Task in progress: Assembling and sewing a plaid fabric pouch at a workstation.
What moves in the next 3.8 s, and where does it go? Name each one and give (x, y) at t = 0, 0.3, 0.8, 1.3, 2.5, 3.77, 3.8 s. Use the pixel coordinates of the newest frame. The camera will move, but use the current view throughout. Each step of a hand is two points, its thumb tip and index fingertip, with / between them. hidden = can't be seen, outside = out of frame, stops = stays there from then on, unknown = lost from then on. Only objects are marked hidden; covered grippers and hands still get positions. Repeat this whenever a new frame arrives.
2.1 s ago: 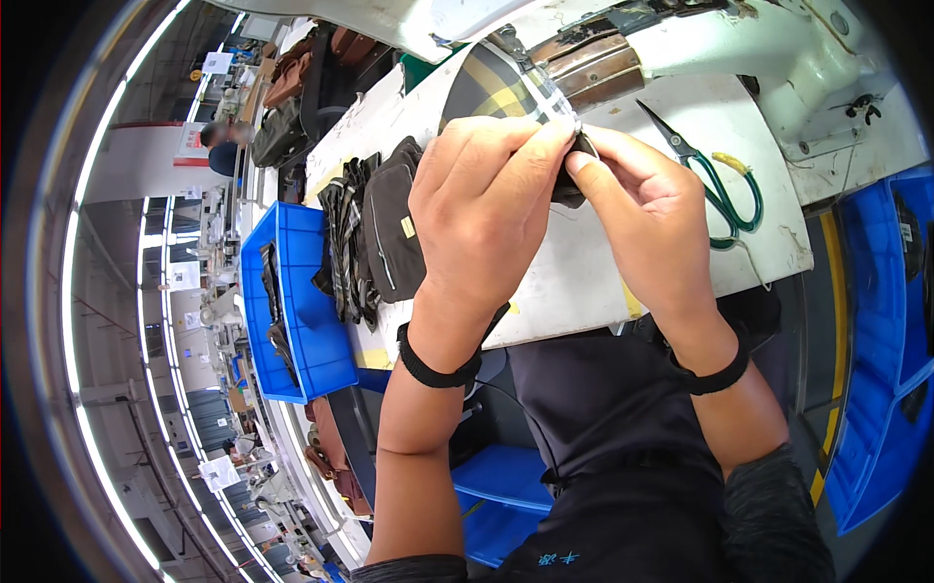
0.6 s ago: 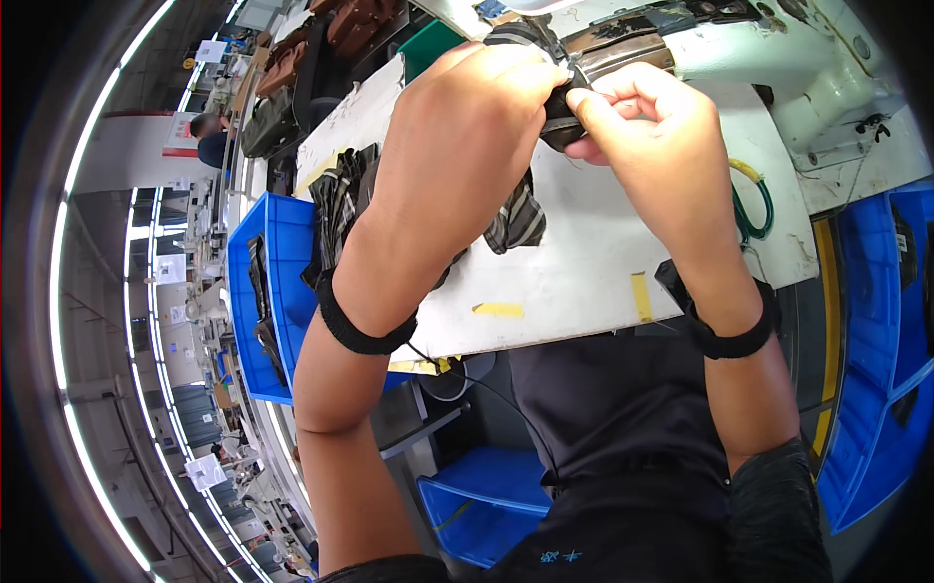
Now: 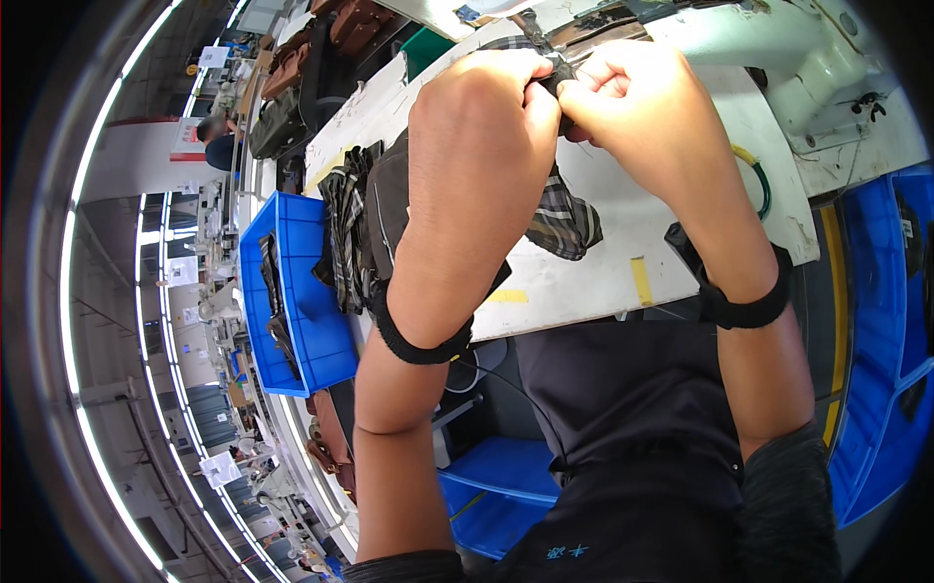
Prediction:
plaid zippered pouch with dark lining: (555, 192) (564, 189) (582, 191) (545, 201) (576, 206) (528, 157) (525, 155)
left hand: (538, 87)/(539, 67) (549, 91)/(534, 82) (558, 88)/(540, 67) (525, 82)/(504, 69) (553, 96)/(546, 77) (498, 208)/(468, 157) (495, 205)/(465, 155)
right hand: (581, 88)/(601, 101) (569, 91)/(599, 105) (575, 88)/(587, 92) (538, 71)/(540, 116) (576, 117)/(570, 141) (591, 110)/(586, 133) (589, 107)/(583, 128)

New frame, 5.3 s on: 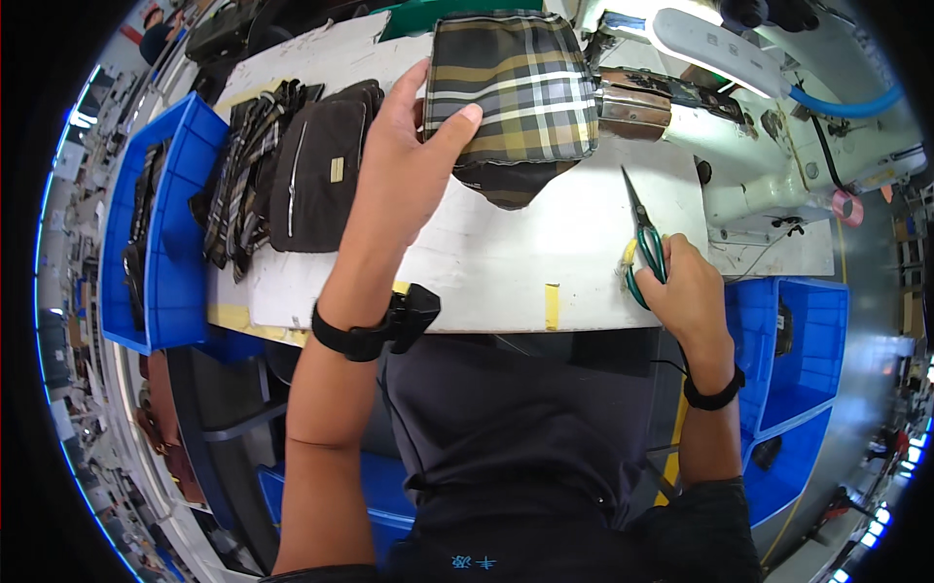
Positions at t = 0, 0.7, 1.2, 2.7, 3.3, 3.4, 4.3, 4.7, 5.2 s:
plaid zippered pouch with dark lining: (511, 102) (413, 154) (413, 147) (500, 235) (432, 240) (437, 235) (506, 265) stops
green-handled scissors: (644, 240) (567, 220) (554, 224) (651, 237) stops
plaid panel with white brand label: hidden hidden hidden hidden (784, 327) (784, 327) (773, 319) (687, 382) (537, 436)
left hand: (471, 109)/(443, 69) (372, 196)/(329, 136) (370, 197)/(330, 125) (459, 192)/(426, 186) (429, 187)/(392, 192) (415, 185)/(376, 192) (485, 331)/(498, 302) (626, 369)/(620, 359) (522, 420)/(550, 388)
right hand: (649, 262)/(665, 247) (539, 246)/(580, 235) (532, 244)/(570, 229) outside (825, 320)/(821, 312) (808, 331)/(809, 320) (784, 345)/(782, 343) (690, 443)/(704, 422) (595, 412)/(589, 395)

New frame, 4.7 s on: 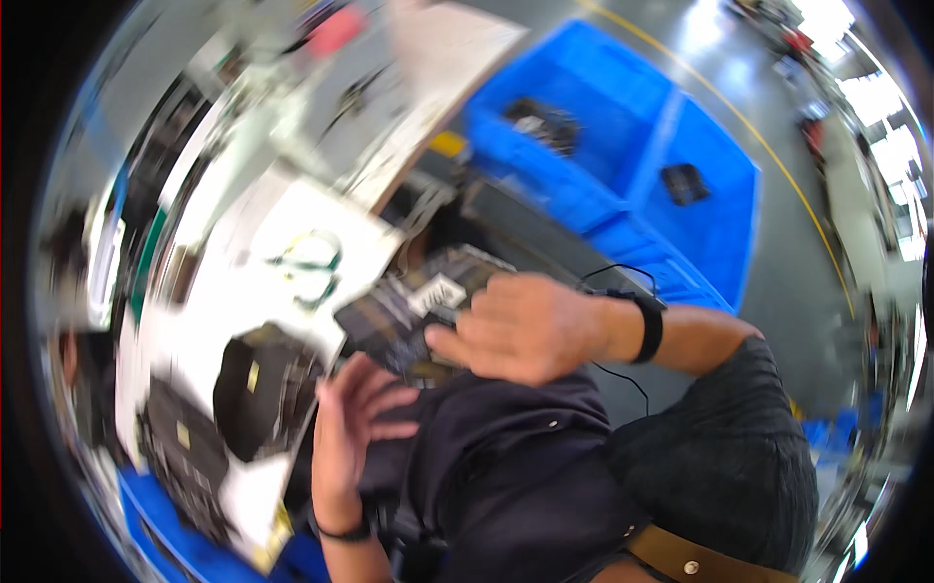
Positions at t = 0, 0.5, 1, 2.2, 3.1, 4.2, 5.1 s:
plaid zippered pouch with dark lining: (267, 391) (267, 391) (267, 391) (268, 387) (263, 397) (191, 364) (180, 339)
plaid panel with white brand label: (426, 309) (385, 459) (349, 479) (281, 382) (276, 393) (184, 339) (167, 303)
left hand: (330, 382)/(373, 354) (342, 468)/(337, 431) (302, 476)/(292, 460) (238, 377)/(234, 373) (228, 383)/(228, 368) (149, 268)/(147, 247) (190, 357)/(160, 320)
right hand: (486, 345)/(447, 330) (359, 422)/(358, 410) (308, 448)/(311, 442) (245, 341)/(249, 330) (237, 355)/(243, 344) (178, 283)/(206, 295) (183, 271)/(195, 288)

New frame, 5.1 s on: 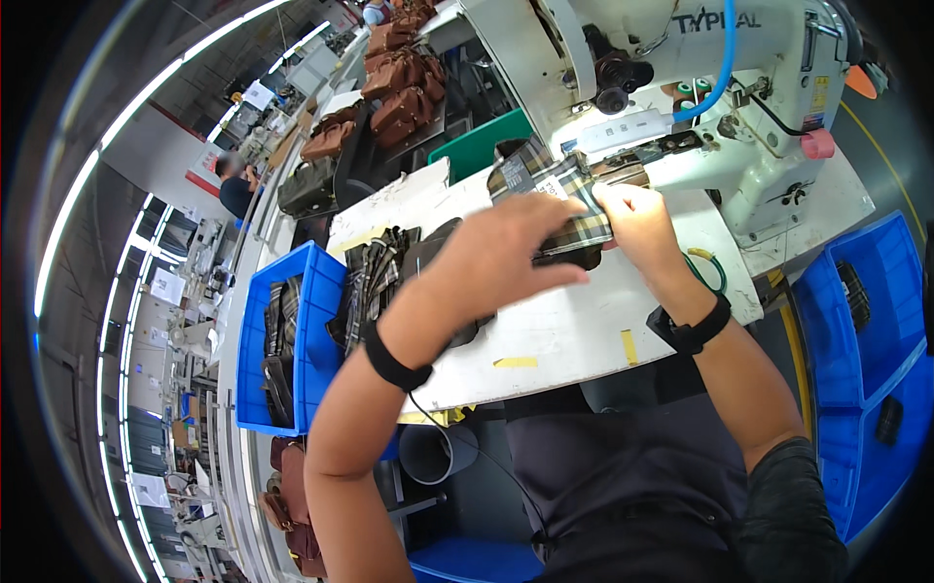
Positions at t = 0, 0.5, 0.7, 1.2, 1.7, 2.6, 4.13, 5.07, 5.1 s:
plaid zippered pouch with dark lining: (558, 233) (556, 240) (585, 248) (587, 262) (597, 254) (573, 219) (573, 228) (579, 240) (580, 239)
plaid panel with white brand label: (555, 197) (553, 189) (559, 184) (555, 201) (557, 195) (567, 164) (497, 170) (536, 194) (535, 195)
left hand: (577, 256)/(570, 206) (579, 194)/(572, 188) (592, 219)/(597, 203) (585, 245)/(599, 227) (591, 237)/(604, 221) (558, 188)/(560, 178) (574, 197)/(583, 183) (581, 228)/(577, 211) (581, 226)/(578, 212)
right hand: (605, 192)/(602, 213) (582, 211)/(586, 191) (627, 247)/(616, 208) (611, 271)/(596, 227) (615, 263)/(596, 223) (591, 217)/(589, 203) (600, 227)/(592, 204) (596, 203)/(599, 217) (597, 203)/(600, 218)

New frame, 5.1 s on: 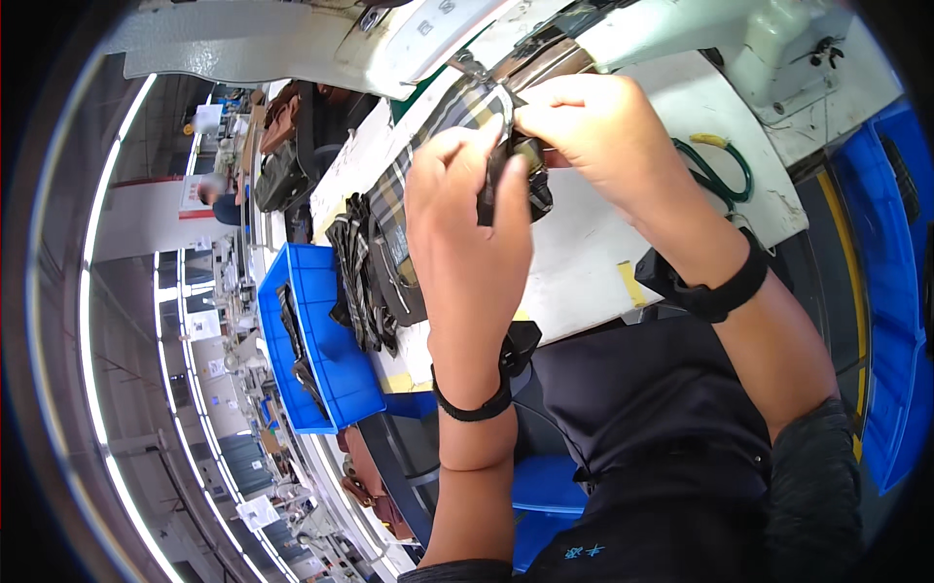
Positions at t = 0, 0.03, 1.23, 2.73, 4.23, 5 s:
plaid zippered pouch with dark lining: (514, 175) (514, 174) (500, 216) (424, 216) (481, 150) (467, 209)
plaid panel with white brand label: (430, 138) (429, 140) (479, 121) (400, 191) (358, 174) hidden
left hand: (507, 162)/(495, 139) (506, 159)/(496, 141) (496, 140)/(492, 117) (520, 158)/(526, 129) (446, 123)/(453, 110) (464, 129)/(496, 101)
right hand: (526, 113)/(541, 129) (526, 114)/(542, 130) (548, 163)/(541, 163) (556, 157)/(529, 126) (524, 108)/(549, 114) (536, 154)/(522, 138)

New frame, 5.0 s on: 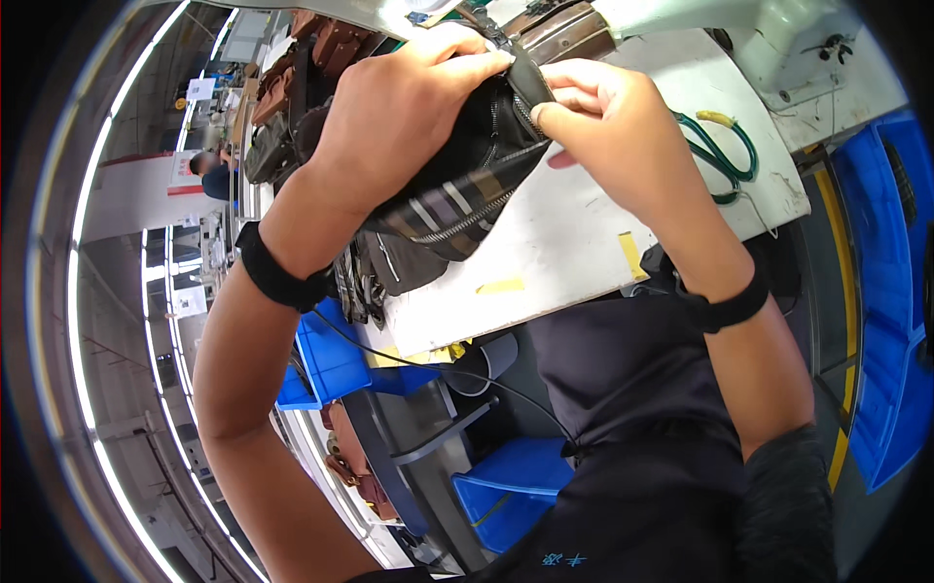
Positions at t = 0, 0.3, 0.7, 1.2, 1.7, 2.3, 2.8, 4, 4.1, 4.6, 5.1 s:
plaid zippered pouch with dark lining: (467, 168) (475, 170) (500, 186) (548, 182) (570, 146) (494, 125) (533, 128) (528, 125) (531, 118) (546, 115) (548, 116)
plaid panel with white brand label: hidden hidden hidden (417, 86) (459, 132) (473, 116) (537, 116) (526, 123) (529, 116) (546, 115) (548, 116)
left hand: (468, 87)/(504, 60) (480, 81)/(502, 62) (493, 76)/(501, 58) (511, 68)/(508, 66) (558, 138)/(550, 114) (572, 122)/(555, 88) (257, 465)/(309, 502) (476, 20)/(475, 18) (471, 16)/(477, 15) (478, 18)/(487, 11) (480, 6)/(489, 2)
right hand: (542, 115)/(527, 100) (548, 107)/(530, 92) (542, 99)/(531, 91) (549, 86)/(541, 84) (595, 152)/(572, 134) (589, 101)/(565, 73) (617, 94)/(594, 67) (607, 103)/(579, 75) (613, 101)/(586, 71) (624, 98)/(607, 67) (620, 104)/(606, 65)

